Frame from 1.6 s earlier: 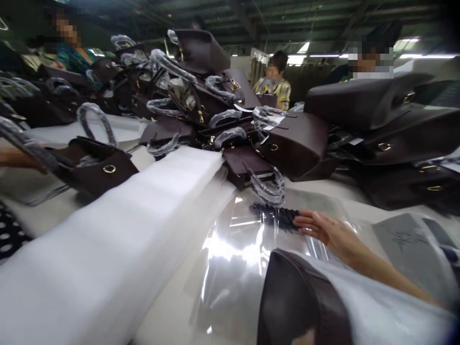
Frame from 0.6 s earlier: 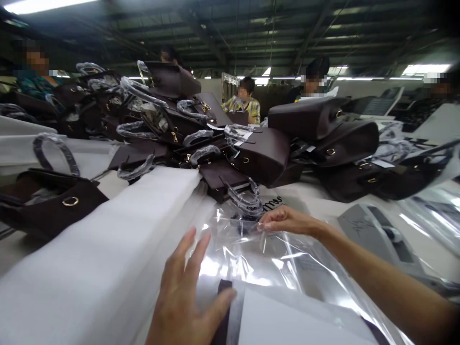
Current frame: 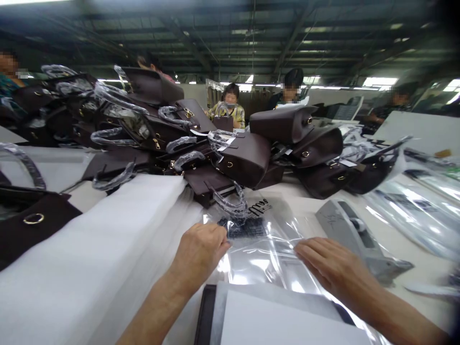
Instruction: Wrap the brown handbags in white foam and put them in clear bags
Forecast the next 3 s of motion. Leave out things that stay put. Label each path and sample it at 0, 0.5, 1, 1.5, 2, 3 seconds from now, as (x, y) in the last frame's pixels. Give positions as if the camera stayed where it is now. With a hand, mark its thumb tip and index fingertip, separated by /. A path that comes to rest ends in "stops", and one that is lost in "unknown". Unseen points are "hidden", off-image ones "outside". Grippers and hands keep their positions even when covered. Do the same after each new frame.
clear plastic bag: (259, 259) (264, 259) (273, 262) (291, 260) (291, 261) (269, 258)
left hand: (225, 244)/(220, 252) (226, 256)/(223, 268) (223, 264)/(211, 270) (282, 251)/(273, 253) (292, 253)/(276, 258) (241, 224)/(232, 206)
right hand: (302, 260)/(294, 256) (321, 259)/(313, 243) (337, 275)/(346, 282) (318, 270)/(335, 264) (308, 244)/(315, 250) (245, 256)/(253, 209)

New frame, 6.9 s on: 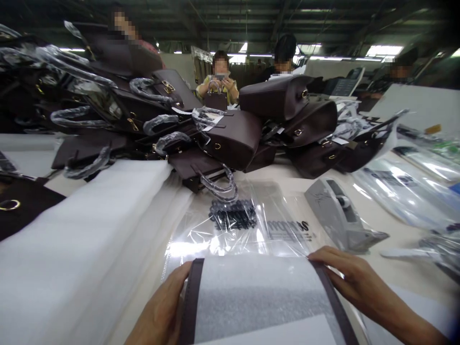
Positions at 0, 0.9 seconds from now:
brown handbag with wrapped handles: (262, 305) (251, 301)
left hand: (189, 294)/(198, 264) (173, 278)/(191, 247)
right hand: (320, 268)/(311, 267) (272, 250)/(272, 254)

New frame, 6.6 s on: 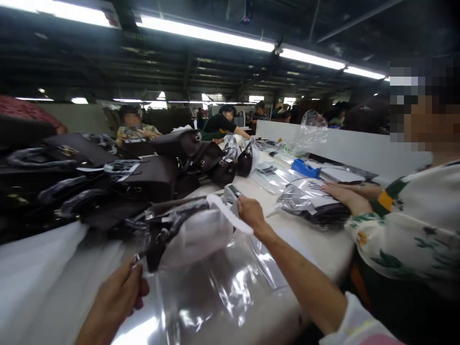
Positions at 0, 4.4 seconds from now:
brown handbag with wrapped handles: (190, 235) (177, 335)
white foam sheet: (201, 235) (196, 326)
clear plastic bag: (216, 292) (209, 281)
left hand: (136, 261)/(145, 268) (151, 271)/(167, 264)
right hand: (237, 202)/(237, 205) (186, 316)/(185, 310)

